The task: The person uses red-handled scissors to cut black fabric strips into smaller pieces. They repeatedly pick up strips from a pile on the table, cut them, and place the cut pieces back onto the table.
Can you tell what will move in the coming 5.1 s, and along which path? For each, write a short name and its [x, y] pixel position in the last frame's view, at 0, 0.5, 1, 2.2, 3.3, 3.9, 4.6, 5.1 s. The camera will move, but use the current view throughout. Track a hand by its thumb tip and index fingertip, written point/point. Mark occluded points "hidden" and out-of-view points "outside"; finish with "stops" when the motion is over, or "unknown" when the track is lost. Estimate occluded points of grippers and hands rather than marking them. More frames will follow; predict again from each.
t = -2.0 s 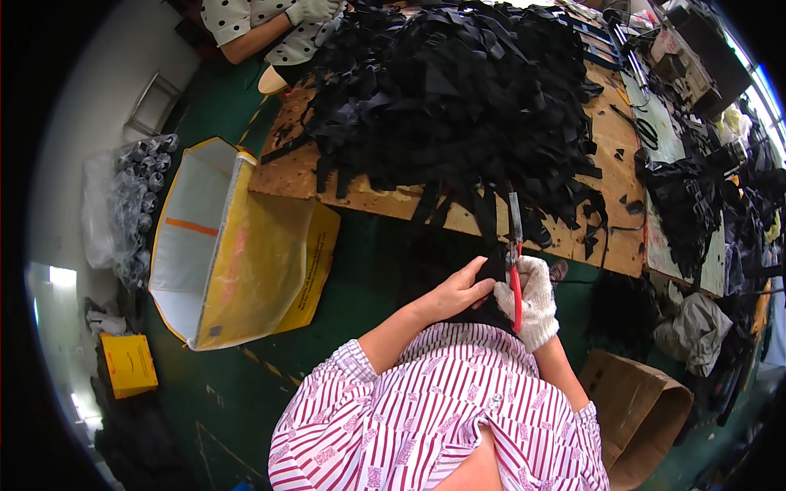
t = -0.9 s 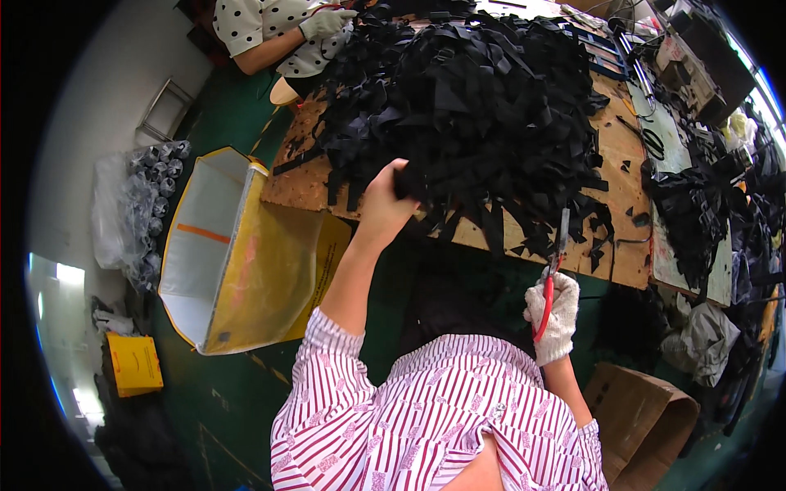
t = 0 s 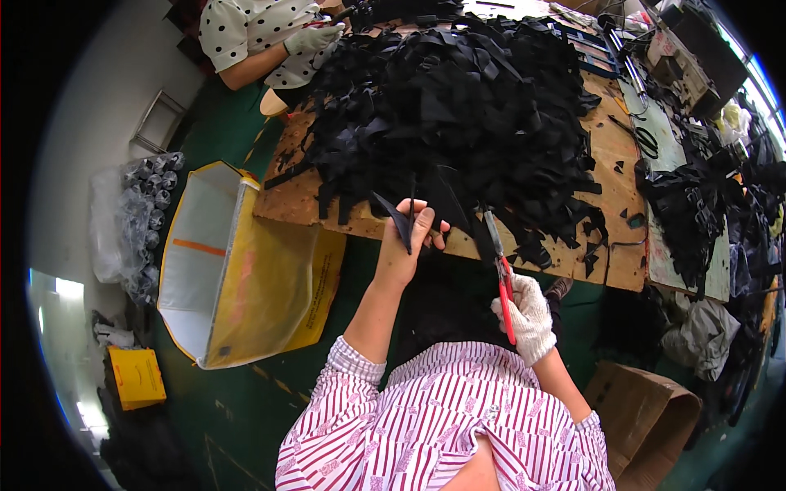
red-handled scissors: [502, 270] [500, 274] [501, 274] [498, 284] [514, 277] [535, 274] [520, 275] [509, 270]
bunch of black fabric strips with triangular ends: [403, 222] [441, 244] [450, 249] [435, 252] [447, 260] [397, 149] [384, 167] [452, 232]
left hand: [431, 208]/[432, 209] [468, 233]/[468, 234] [473, 243]/[470, 247] [465, 244]/[465, 247] [475, 255]/[473, 255] [417, 133]/[421, 139] [414, 163]/[415, 159] [479, 221]/[477, 223]
right hand: [492, 303]/[505, 281] [490, 303]/[512, 266] [488, 309]/[505, 285] [489, 318]/[505, 280] [503, 306]/[509, 290] [522, 301]/[526, 289] [505, 306]/[517, 287] [494, 303]/[516, 269]

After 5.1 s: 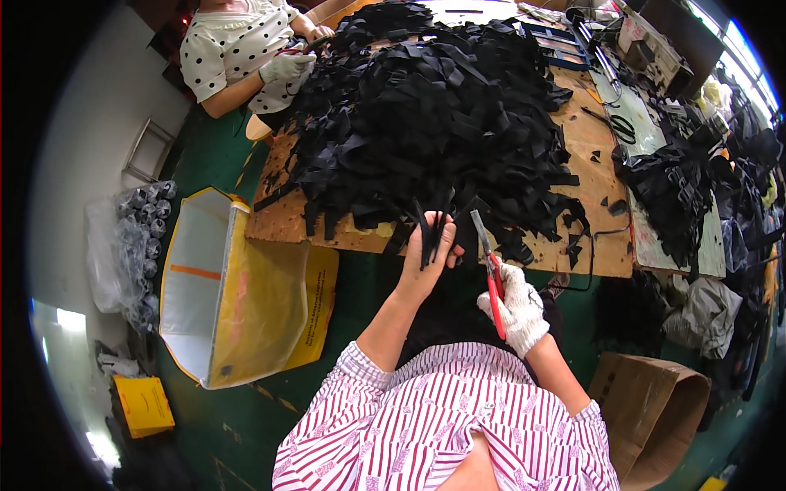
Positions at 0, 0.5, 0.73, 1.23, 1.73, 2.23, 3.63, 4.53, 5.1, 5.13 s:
red-handled scissors: [491, 269] [492, 273] [502, 273] [516, 263] [530, 265] [526, 269] [477, 287] [484, 285] [509, 259] [506, 257]
bunch of black fabric strips with triangular ends: [430, 237] [447, 242] [462, 252] [467, 267] [196, 237] [358, 210] [402, 248] [433, 262] [436, 267] [441, 269]
left hand: [455, 224]/[453, 226] [462, 232]/[460, 238] [457, 236]/[471, 248] [464, 255]/[473, 252] [211, 209]/[232, 190] [362, 212]/[350, 193] [427, 255]/[428, 250] [451, 270]/[450, 266] [455, 280]/[455, 278] [458, 282]/[458, 279]
right hand: [479, 302]/[499, 268] [483, 306]/[497, 279] [488, 305]/[500, 284] [504, 291]/[507, 276] [520, 289]/[519, 276] [513, 300]/[513, 282] [470, 322]/[487, 285] [477, 318]/[495, 289] [486, 298]/[502, 276] [485, 297]/[502, 273]

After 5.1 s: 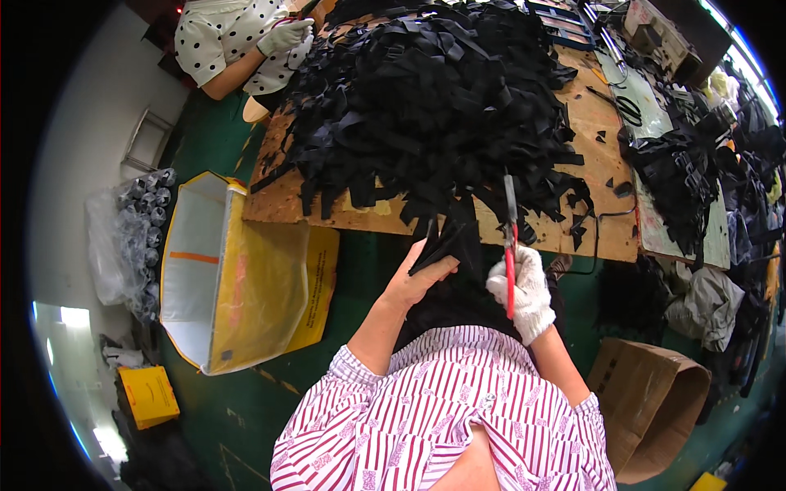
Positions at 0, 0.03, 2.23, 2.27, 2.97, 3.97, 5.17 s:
red-handled scissors: [511, 239] [509, 238] [523, 245] [525, 245] [522, 249] [513, 234] [494, 284]
bunch of black fabric strips with triangular ends: [436, 247] [441, 249] [413, 208] [411, 208] [376, 205] [448, 255] [434, 262]
left hand: [455, 261]/[455, 259] [458, 262]/[458, 259] [410, 211]/[403, 195] [412, 213]/[405, 198] [393, 195]/[403, 178] [452, 247]/[455, 229] [463, 252]/[463, 264]
right hand: [487, 280]/[504, 257] [486, 278]/[503, 254] [498, 278]/[515, 261] [499, 278]/[517, 262] [498, 280]/[516, 263] [491, 268]/[509, 241] [485, 323]/[507, 282]

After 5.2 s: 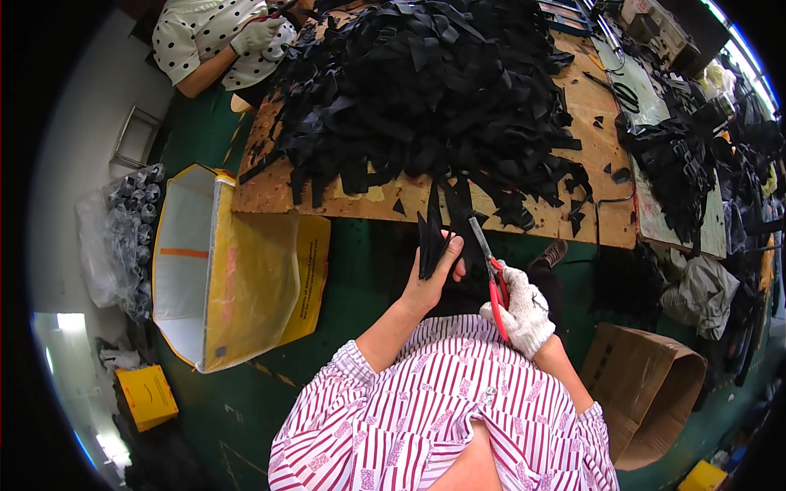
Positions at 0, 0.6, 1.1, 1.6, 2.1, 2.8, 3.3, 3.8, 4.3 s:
red-handled scissors: [491, 270] [489, 270] [489, 267] [490, 268] [512, 258] [506, 251] [510, 221] [471, 272] [501, 268]
bunch of black fabric strips with triangular ends: [430, 248] [435, 250] [446, 263] [453, 269] [418, 250] [397, 231] [450, 278] [452, 245] [419, 237]
left hand: [460, 238]/[459, 250] [463, 244]/[460, 249] [460, 254]/[460, 252] [460, 259]/[460, 250] [423, 234]/[426, 234] [418, 229]/[414, 225] [462, 264]/[470, 266] [471, 251]/[478, 255] [446, 236]/[445, 230]
right hand: [483, 310]/[505, 268] [481, 306]/[501, 273] [480, 304]/[498, 274] [481, 302]/[495, 281] [501, 289]/[508, 274] [490, 286]/[501, 270] [486, 253]/[500, 239] [469, 308]/[481, 279] [493, 309]/[515, 279]

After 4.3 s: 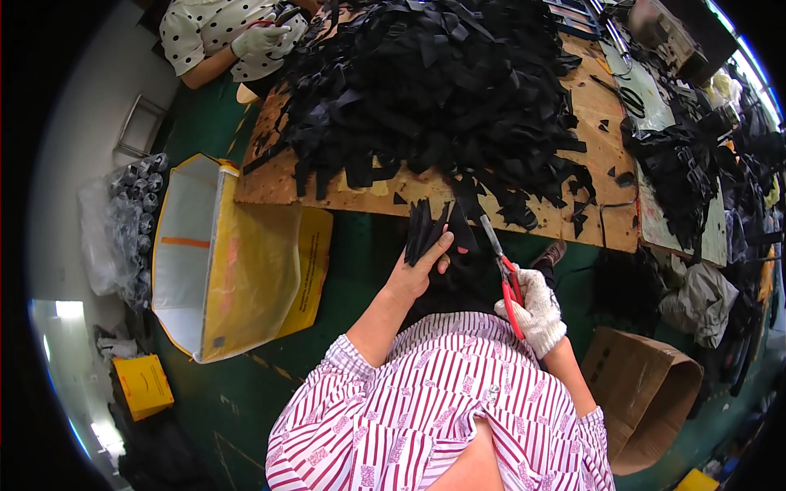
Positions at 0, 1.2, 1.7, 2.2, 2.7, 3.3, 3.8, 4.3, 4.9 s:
red-handled scissors: [504, 266] [499, 271] [501, 270] [488, 268] [503, 263] [484, 241] [515, 242] [500, 245] [501, 213]
bunch of black fabric strips with triangular ends: [422, 233] [445, 249] [451, 253] [434, 249] [435, 255] [467, 272] [285, 203] [297, 178] [438, 266]
left hand: [450, 233]/[449, 227] [470, 244]/[465, 244] [470, 253]/[465, 242] [462, 249]/[458, 246] [464, 255]/[458, 254] [476, 270]/[476, 250] [293, 194]/[287, 194] [312, 179]/[306, 175] [455, 262]/[454, 243]
right hand: [494, 307]/[517, 278] [494, 304]/[503, 279] [495, 300]/[499, 281] [480, 301]/[491, 285] [491, 292]/[499, 279] [474, 279]/[491, 251] [494, 271]/[512, 254] [482, 278]/[498, 257] [484, 248]/[493, 227]

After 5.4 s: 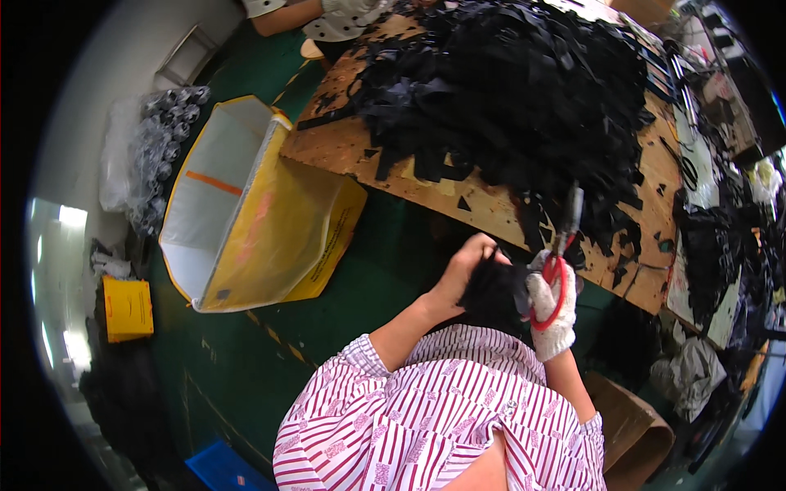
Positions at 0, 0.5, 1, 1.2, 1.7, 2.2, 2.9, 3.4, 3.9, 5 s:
red-handled scissors: [559, 252] [530, 288] [523, 283] [524, 284] [525, 283] [524, 282] [560, 280] [547, 283] [541, 276] [603, 263]
bunch of black fabric strips with triangular ends: [491, 290] [455, 240] [472, 251] [474, 248] [478, 257] [476, 256] [449, 247] [388, 170] [394, 203] [485, 268]
left hand: [501, 271]/[503, 262] [485, 235]/[484, 235] [500, 250]/[496, 248] [501, 245]/[496, 254] [499, 256]/[494, 257] [495, 267]/[492, 258] [461, 265]/[460, 239] [374, 175]/[374, 159] [419, 205]/[417, 213] [516, 267]/[520, 259]
right hand: [531, 277]/[543, 262] [512, 326]/[527, 301] [511, 319]/[523, 294] [508, 319]/[522, 300] [510, 316]/[521, 300] [510, 313]/[519, 299] [543, 304]/[543, 299] [533, 306]/[534, 303] [519, 304]/[530, 290] [576, 284]/[575, 268]

